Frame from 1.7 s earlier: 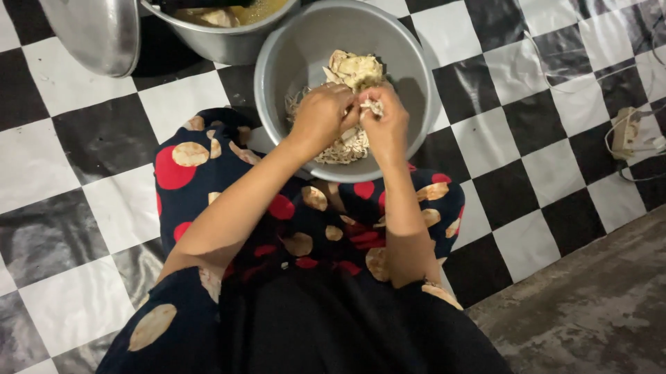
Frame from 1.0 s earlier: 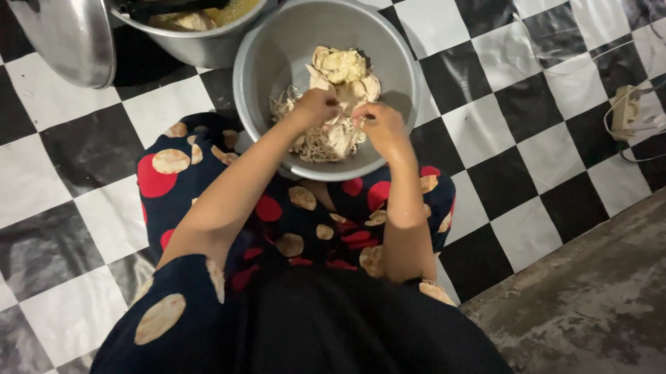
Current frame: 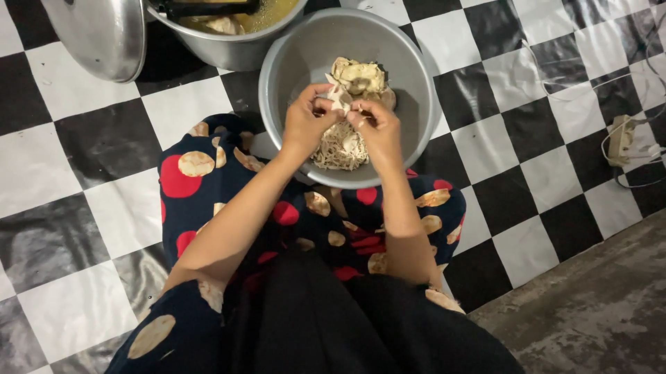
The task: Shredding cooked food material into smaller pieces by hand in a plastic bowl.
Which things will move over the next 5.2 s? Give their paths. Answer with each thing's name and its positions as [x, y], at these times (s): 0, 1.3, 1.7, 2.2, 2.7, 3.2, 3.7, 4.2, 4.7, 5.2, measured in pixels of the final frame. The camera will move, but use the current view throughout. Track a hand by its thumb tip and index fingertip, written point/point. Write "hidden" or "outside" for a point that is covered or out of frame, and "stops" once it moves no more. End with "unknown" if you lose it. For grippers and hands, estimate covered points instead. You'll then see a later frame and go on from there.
small cooked chicken piece: [339, 100] [348, 113] [348, 117] [351, 116] [350, 114] [355, 114] [351, 119] [359, 115] [350, 116] hidden
left hand: [343, 115]/[333, 89] [344, 120]/[337, 90] [342, 121]/[334, 88] [344, 120]/[337, 85] [341, 115]/[335, 84] [340, 119]/[340, 88] [347, 124]/[345, 122] [351, 133]/[345, 127] [345, 122]/[343, 118] [322, 132]/[316, 135]
right hand: [351, 114]/[352, 106] [354, 123]/[356, 112] [355, 123]/[354, 115] [368, 114]/[360, 106] [367, 116]/[365, 107] [362, 121]/[359, 109] [356, 124]/[351, 112] [363, 109]/[366, 102] [351, 122]/[352, 111] [393, 123]/[383, 116]

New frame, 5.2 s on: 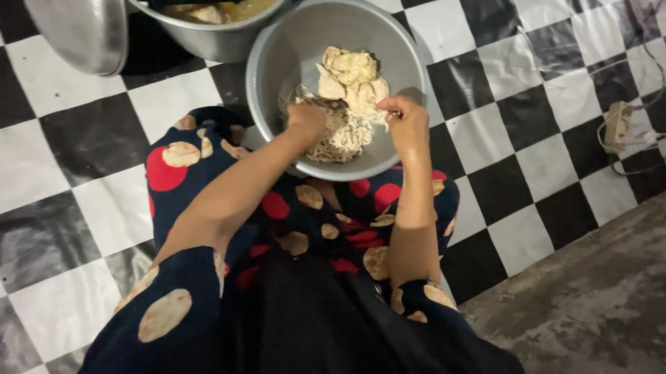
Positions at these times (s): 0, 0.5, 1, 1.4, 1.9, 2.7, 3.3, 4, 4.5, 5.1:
cooked chicken strip: [358, 100] [358, 100] [358, 100] [353, 105] [333, 101] [330, 93] [331, 98] [342, 108] [340, 108] [348, 111]
left hand: [318, 125]/[312, 128] [306, 125]/[304, 129] [333, 123]/[329, 119] [339, 115]/[339, 112] [332, 111]/[330, 104] [333, 107]/[328, 98] [336, 112]/[333, 107] [335, 118]/[333, 97] [332, 114]/[333, 88] [334, 114]/[326, 85]
right hand: [389, 116]/[379, 108] [383, 122]/[375, 118] [377, 111]/[376, 107] [377, 116]/[374, 107] [361, 97]/[357, 93] [367, 108]/[360, 95] [378, 106]/[368, 92] [349, 116]/[346, 103] [363, 111]/[354, 99] [352, 115]/[348, 104]

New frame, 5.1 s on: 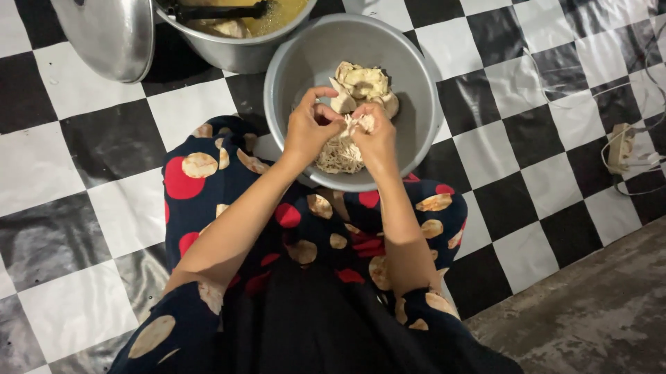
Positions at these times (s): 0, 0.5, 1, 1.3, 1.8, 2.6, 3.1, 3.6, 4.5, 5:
cooked chicken strip: [356, 123] [360, 123] [364, 130] [365, 126] [346, 110] [343, 118] [339, 117] [330, 109] [343, 115] [340, 114]
left hand: [342, 126]/[335, 98] [346, 129]/[344, 123] [352, 127]/[341, 125] [355, 138]/[353, 135] [346, 118]/[338, 104] [354, 128]/[347, 114] [343, 125]/[342, 114] [342, 115]/[336, 102] [349, 123]/[348, 113] [347, 122]/[342, 111]
right hand: [359, 126]/[355, 116] [360, 128]/[361, 110] [374, 115]/[368, 111] [378, 108]/[379, 102] [366, 126]/[365, 105] [360, 130]/[360, 119] [353, 136]/[354, 124] [370, 127]/[365, 116] [367, 119]/[371, 105] [371, 124]/[363, 117]

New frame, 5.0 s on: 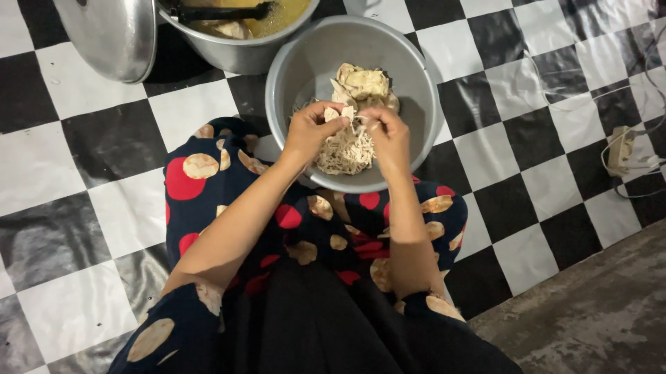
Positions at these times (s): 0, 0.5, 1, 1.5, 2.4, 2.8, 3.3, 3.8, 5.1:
left hand: [347, 122]/[341, 111] [345, 119]/[340, 105] [348, 121]/[343, 104] [348, 127]/[345, 108] [342, 126]/[343, 104] [341, 126]/[336, 97] [341, 121]/[334, 93] stops
right hand: [370, 124]/[363, 117] [379, 121]/[368, 114] [365, 124]/[355, 116] [353, 130]/[357, 122] [353, 129]/[355, 120] [354, 129]/[355, 120] [366, 123]/[361, 115] [353, 125]/[358, 114] [361, 124]/[358, 118]

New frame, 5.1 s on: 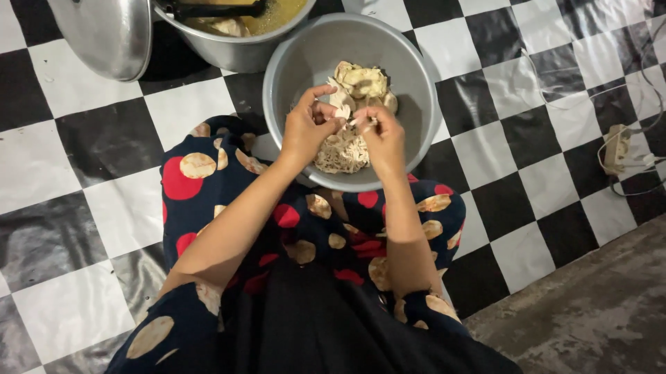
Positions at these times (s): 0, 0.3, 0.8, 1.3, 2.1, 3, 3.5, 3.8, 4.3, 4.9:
cooked chicken strip: [341, 112] [344, 116] [345, 113] [350, 122] [357, 121] [356, 116] [339, 110] [346, 119] stops
left hand: [340, 124]/[333, 91] [343, 126]/[335, 95] [343, 125]/[337, 98] [342, 123]/[335, 89] [357, 134]/[347, 132] [345, 118]/[343, 119] [338, 119]/[338, 116] [346, 130]/[343, 126] [344, 128]/[337, 125] [342, 126]/[338, 125]
right hand: [361, 123]/[358, 117] [370, 118]/[363, 114] [369, 120]/[362, 115] [351, 126]/[352, 117] [365, 116]/[364, 109] [365, 121]/[376, 106] [397, 119]/[401, 101] [352, 127]/[354, 116] stops

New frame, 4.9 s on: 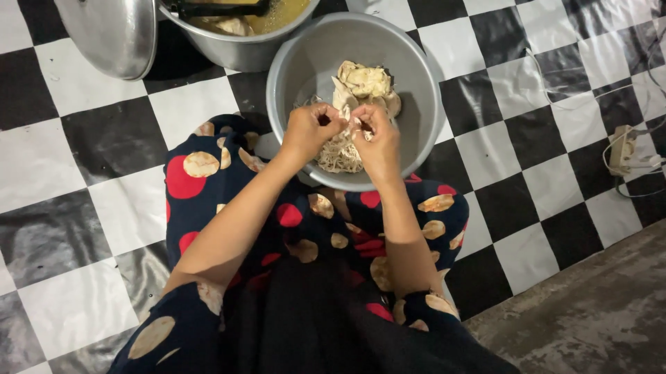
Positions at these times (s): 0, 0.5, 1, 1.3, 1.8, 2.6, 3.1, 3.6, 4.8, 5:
cooked chicken strip: [349, 122] [350, 118] [349, 120] [351, 119] [351, 118] [351, 121] [353, 119] [398, 105] hidden hidden
pointed cooked chicken chunk: [342, 97] [342, 97] [342, 97] [342, 97] [342, 97] [342, 97] [342, 97] [342, 97] [334, 84] [361, 93]
left hand: [343, 125]/[339, 124] [343, 124]/[343, 125] [344, 126]/[341, 118] [345, 125]/[342, 122] [342, 124]/[343, 111] [342, 123]/[342, 99] [344, 123]/[340, 90] [336, 84]/[345, 64] [331, 83]/[326, 79] [353, 106]/[360, 91]
right hand: [355, 125]/[355, 114] [359, 126]/[356, 116] [355, 124]/[355, 116] [370, 116]/[366, 107] [377, 121]/[366, 114] [353, 122]/[356, 112] [365, 119]/[362, 111] [410, 109]/[402, 97] [381, 137]/[378, 132] [373, 111]/[383, 79]

